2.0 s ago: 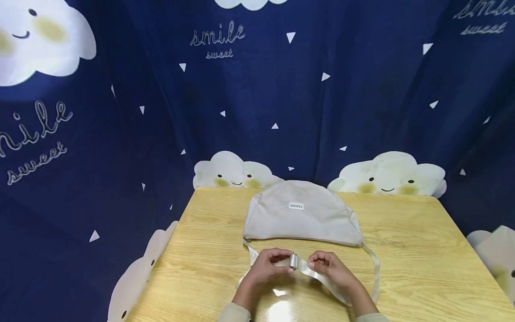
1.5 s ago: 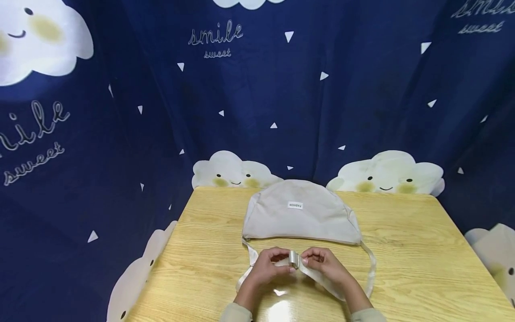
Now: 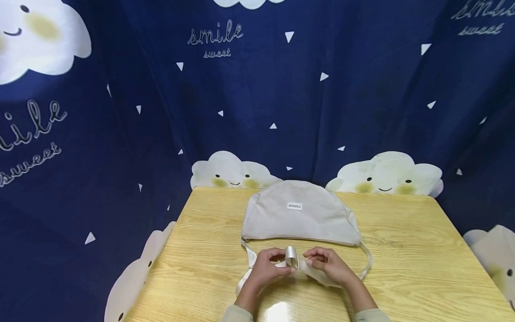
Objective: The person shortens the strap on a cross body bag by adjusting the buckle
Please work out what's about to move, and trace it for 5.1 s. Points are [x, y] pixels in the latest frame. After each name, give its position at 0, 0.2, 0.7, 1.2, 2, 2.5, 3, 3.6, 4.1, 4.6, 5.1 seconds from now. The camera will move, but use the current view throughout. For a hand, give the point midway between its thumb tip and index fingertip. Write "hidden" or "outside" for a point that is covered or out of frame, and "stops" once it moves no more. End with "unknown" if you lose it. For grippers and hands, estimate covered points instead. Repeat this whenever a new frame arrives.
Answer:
right hand: [309, 259] [312, 265] [309, 263] [305, 260] [312, 262] [309, 256] [307, 255] [314, 261] [316, 260] [322, 262] [316, 259]

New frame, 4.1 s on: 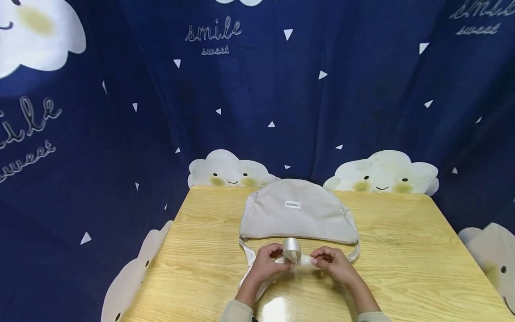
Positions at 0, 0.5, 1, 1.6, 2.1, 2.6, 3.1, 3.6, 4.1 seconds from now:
left hand: [294, 259] [293, 258] [295, 258] [296, 260] [299, 270] [295, 263] [291, 257] [287, 254] [286, 251]

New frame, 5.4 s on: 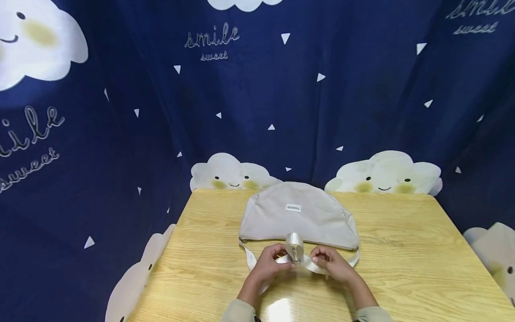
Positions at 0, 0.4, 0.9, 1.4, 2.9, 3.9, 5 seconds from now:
left hand: [296, 259] [295, 263] [295, 261] [295, 262] [288, 265] [282, 262] [273, 258]
right hand: [314, 259] [311, 262] [305, 262] [303, 263] [304, 261] [307, 260] [306, 256]

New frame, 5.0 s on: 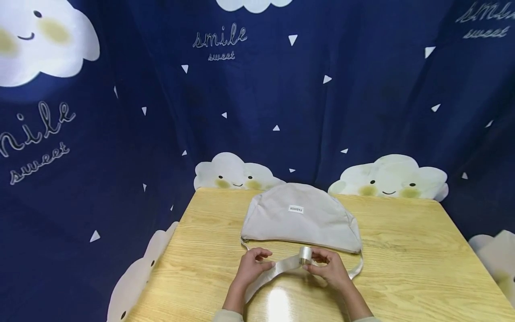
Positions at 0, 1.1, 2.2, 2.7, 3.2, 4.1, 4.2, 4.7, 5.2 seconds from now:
left hand: [275, 259] [298, 264] [294, 265] [285, 261] [277, 258] [266, 255] [265, 255] [264, 253] [277, 256]
right hand: [308, 257] [307, 257] [307, 258] [308, 260] [310, 258] [310, 263] stops

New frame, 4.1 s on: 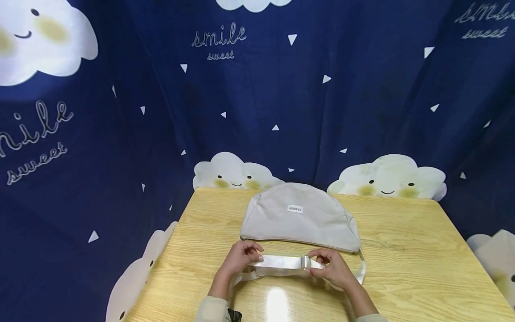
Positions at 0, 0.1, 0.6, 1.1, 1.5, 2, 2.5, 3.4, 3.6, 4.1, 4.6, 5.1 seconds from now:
left hand: [265, 255] [264, 255] [264, 253] [276, 256] [295, 265] [304, 266] [305, 266] [306, 265] [306, 265] [307, 260] [310, 259] [312, 262]
right hand: [310, 263] [309, 264] [309, 267] [308, 265] [307, 265] [306, 265] [308, 264] [324, 265] [324, 263] [322, 260] [318, 256] [314, 257]

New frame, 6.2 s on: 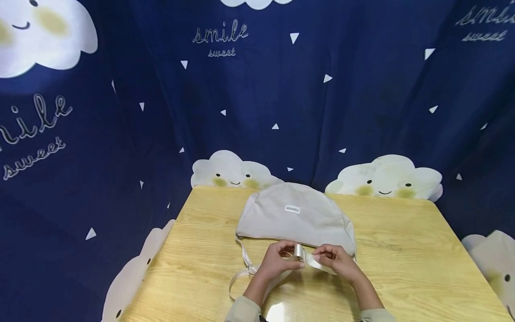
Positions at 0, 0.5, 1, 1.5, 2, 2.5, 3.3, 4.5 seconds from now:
left hand: [304, 255] [307, 256] [307, 257] [309, 257] [313, 260] [310, 260] [309, 257] [314, 261]

